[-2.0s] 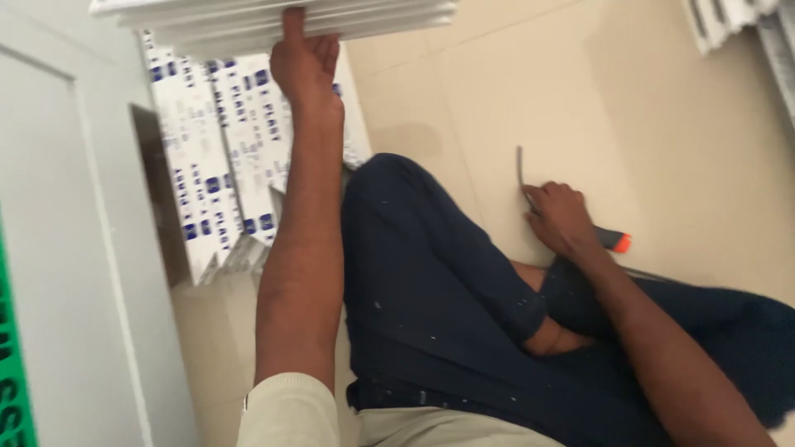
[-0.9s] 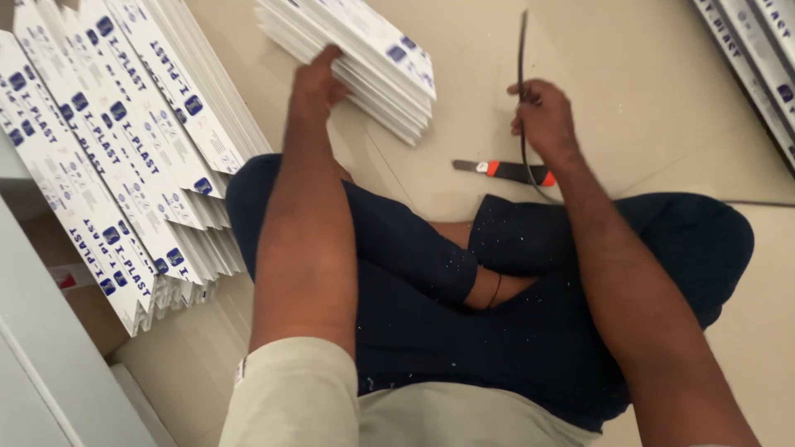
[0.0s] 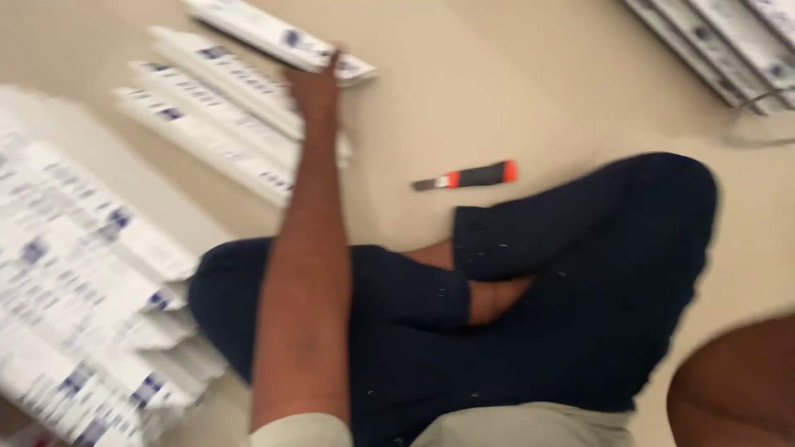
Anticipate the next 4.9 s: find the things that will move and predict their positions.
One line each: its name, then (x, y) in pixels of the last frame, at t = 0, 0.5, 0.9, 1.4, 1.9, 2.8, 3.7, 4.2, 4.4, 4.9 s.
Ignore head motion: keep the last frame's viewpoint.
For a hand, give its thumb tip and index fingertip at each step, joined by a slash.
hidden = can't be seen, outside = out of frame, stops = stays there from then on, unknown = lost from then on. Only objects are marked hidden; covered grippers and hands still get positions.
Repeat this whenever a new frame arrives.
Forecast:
white mitred PVC profile: (281, 40) (319, 63) (363, 43) (324, 89) (335, 95) (350, 98) (372, 91) (483, 91) (488, 77) (495, 75)
long grey weather strip: (758, 109) (499, 143) (493, 158) (442, 175) (451, 178) (441, 159) (444, 179) (439, 237) (435, 236) (440, 211)
left hand: (341, 45)/(296, 55) (334, 66)/(324, 63) (366, 78)/(357, 61) (355, 95)/(347, 87) (367, 100)/(358, 92) (379, 102)/(351, 92) (406, 91)/(388, 94) (462, 124)/(455, 107) (459, 118)/(457, 107) (455, 117)/(460, 108)
right hand: (612, 96)/(599, 85) (512, 154)/(497, 158) (491, 170)/(490, 163) (439, 177)/(448, 178) (450, 178)/(458, 179) (439, 169)/(442, 156) (451, 186)/(445, 141) (482, 136)/(481, 123) (466, 175)/(466, 164) (468, 160)/(480, 133)

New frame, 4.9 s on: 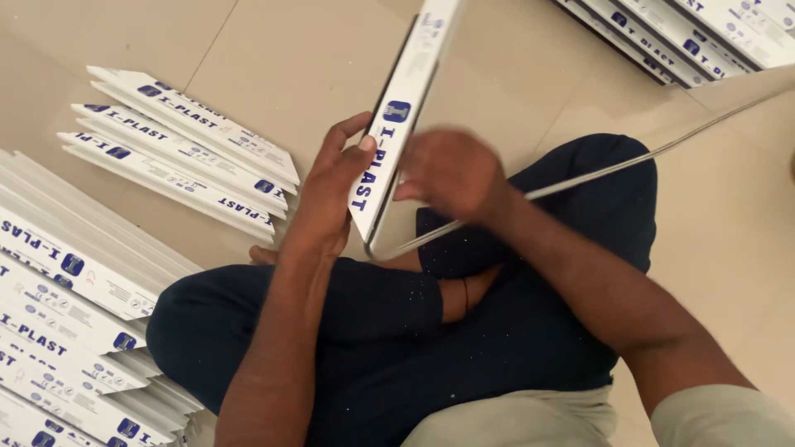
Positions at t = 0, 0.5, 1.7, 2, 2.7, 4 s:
white mitred PVC profile: (404, 97) (416, 99) (449, 57) (452, 77) (390, 95) (390, 95)
long grey weather strip: (375, 256) (378, 254) (381, 191) (387, 195) (339, 202) (356, 217)
orange and black utility knife: (427, 182) (427, 182) (427, 182) (427, 182) (427, 182) (422, 120)
left hand: (371, 141)/(378, 121) (370, 137)/(379, 120) (354, 126)/(369, 132) (382, 173)/(367, 156) (324, 155)/(315, 129) (349, 134)/(331, 118)
right hand: (395, 190)/(401, 161) (392, 189)/(406, 154) (431, 93)/(410, 81) (427, 105)/(409, 94) (437, 171)/(422, 150) (437, 136)/(433, 113)

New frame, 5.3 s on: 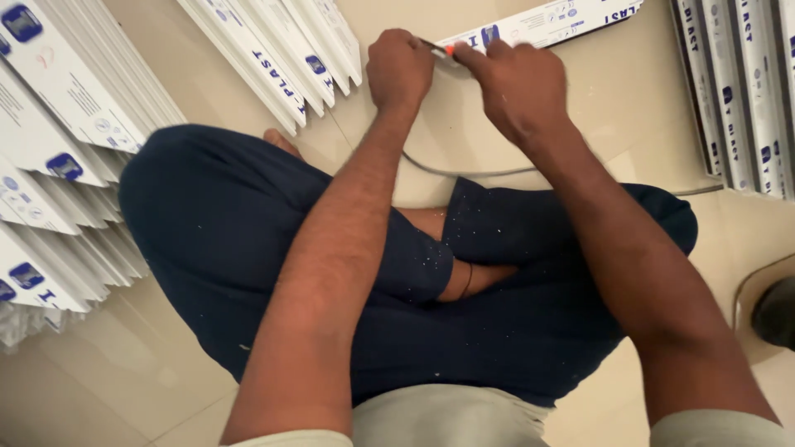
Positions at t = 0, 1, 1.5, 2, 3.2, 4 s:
white mitred PVC profile: (537, 27) (597, 47) (610, 55) (611, 10) outside outside
long grey weather strip: (405, 154) (453, 149) (453, 149) (453, 149) (536, 76) (494, 97)
orange and black utility knife: (470, 60) (511, 103) stops
left hand: (419, 47)/(419, 49) (455, 74)/(466, 66) (466, 69)/(489, 37) (518, 88)/outside (477, 1)/outside outside
right hand: (491, 71)/(462, 48) (491, 88)/(488, 75) (491, 81)/(522, 76) (558, 43)/(605, 8) (539, 80)/(528, 77) (494, 105)/(498, 108)

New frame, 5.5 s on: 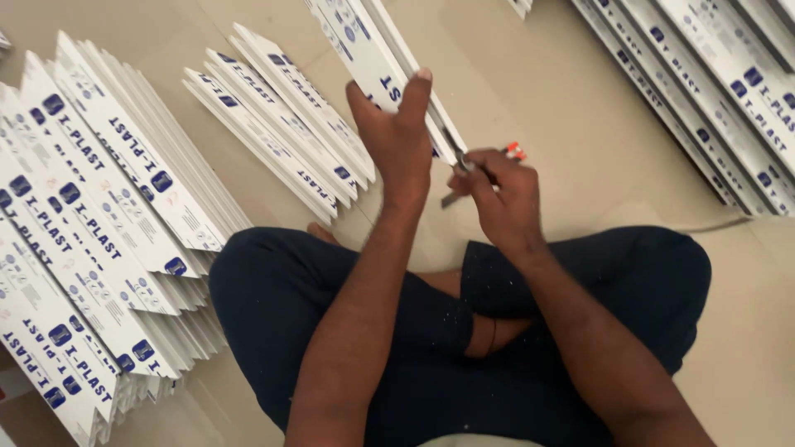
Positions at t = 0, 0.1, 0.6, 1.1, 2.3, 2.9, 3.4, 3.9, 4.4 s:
white mitred PVC profile: (379, 56) (374, 51) (390, 51) (508, 71) (546, 102) (549, 133) stops
long grey weather strip: (467, 164) (467, 171) (462, 179) (439, 230) (430, 241) (408, 204) (408, 184) (404, 184) (418, 191)
left hand: (422, 80)/(392, 76) (421, 73)/(391, 70) (431, 68)/(405, 81) (483, 104)/(463, 119) (491, 128)/(482, 139) (451, 126)/(464, 135) (428, 140)/(429, 147) (422, 150)/(428, 151) (431, 155)/(431, 134)
right hand: (466, 170)/(459, 166) (459, 183)/(461, 171) (463, 186)/(451, 194) (462, 210)/(451, 193) (489, 175)/(496, 165) (512, 143)/(503, 118) (510, 135)/(503, 112) (513, 142)/(504, 117) (521, 140)/(510, 118)

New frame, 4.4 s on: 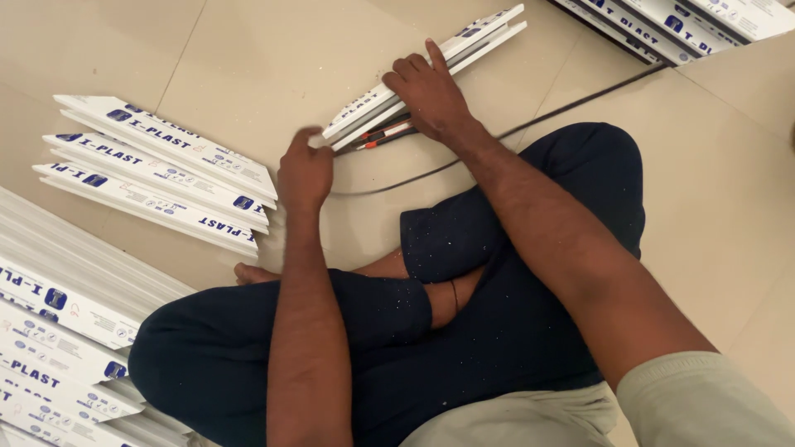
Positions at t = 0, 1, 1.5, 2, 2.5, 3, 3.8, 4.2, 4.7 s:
white mitred PVC profile: (420, 79) (364, 91) (364, 91) (364, 91) (369, 82) (375, 71) (381, 82) (357, 88) (357, 81)
long grey weather strip: (335, 191) (336, 191) (340, 185) (338, 188) (345, 178) stops
orange and black utility knife: (383, 135) (358, 130) (325, 150) (326, 152) (372, 166) (388, 134) stops
left hand: (327, 153)/(319, 131) (311, 152)/(307, 145) (316, 148)/(320, 145) (312, 143)/(314, 145) (326, 124)/(304, 118) (343, 132)/(318, 105) (321, 146)/(320, 119) (320, 135)/(289, 98) (323, 126)/(283, 82)
right hand: (409, 93)/(387, 77) (383, 140)/(388, 111) (352, 147)/(335, 137) (353, 149)/(332, 140) (387, 163)/(360, 128) (365, 130)/(348, 119) (355, 134)/(360, 127) (354, 102)/(359, 82) (360, 83)/(358, 75)

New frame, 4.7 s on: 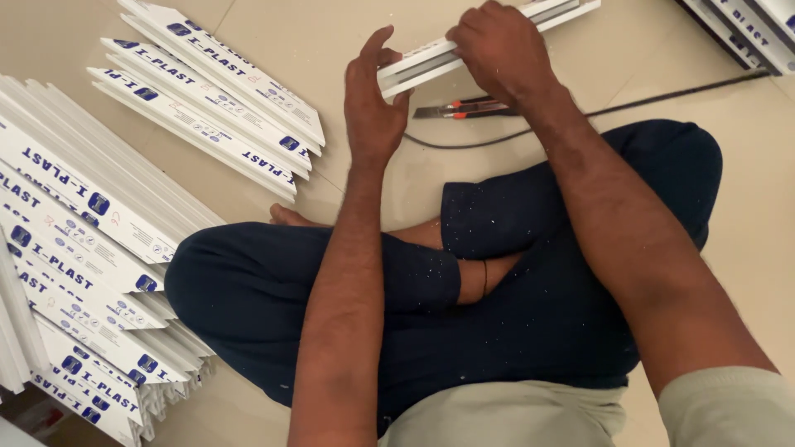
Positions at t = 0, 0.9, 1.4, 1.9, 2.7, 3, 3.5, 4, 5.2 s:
white mitred PVC profile: (487, 47) (479, 26) hidden hidden outside stops
white mitred PVC profile: (226, 68) (226, 68) hidden hidden (260, 70) (296, 20) (263, 29) (294, 47) (318, 30)
long grey weather strip: (412, 139) (412, 139) hidden hidden (370, 107) (435, 97) (434, 138) (436, 136) (421, 132)
left hand: (411, 89)/(390, 31) (495, 384)/(507, 342) (537, 339)/(534, 320) (587, 406)/(584, 397) (339, 115)/(283, 107) (368, 54)/(346, 46) (279, 1)/outside (293, 12)/outside outside
right hand: (458, 51)/(459, 41) (459, 51)/(464, 2) (391, 179)/(382, 148) (395, 170)/(395, 151) (356, 111)/(354, 106) (440, 108)/(425, 86) (440, 140)/(435, 137) (434, 139)/(438, 134) (421, 140)/(427, 136)

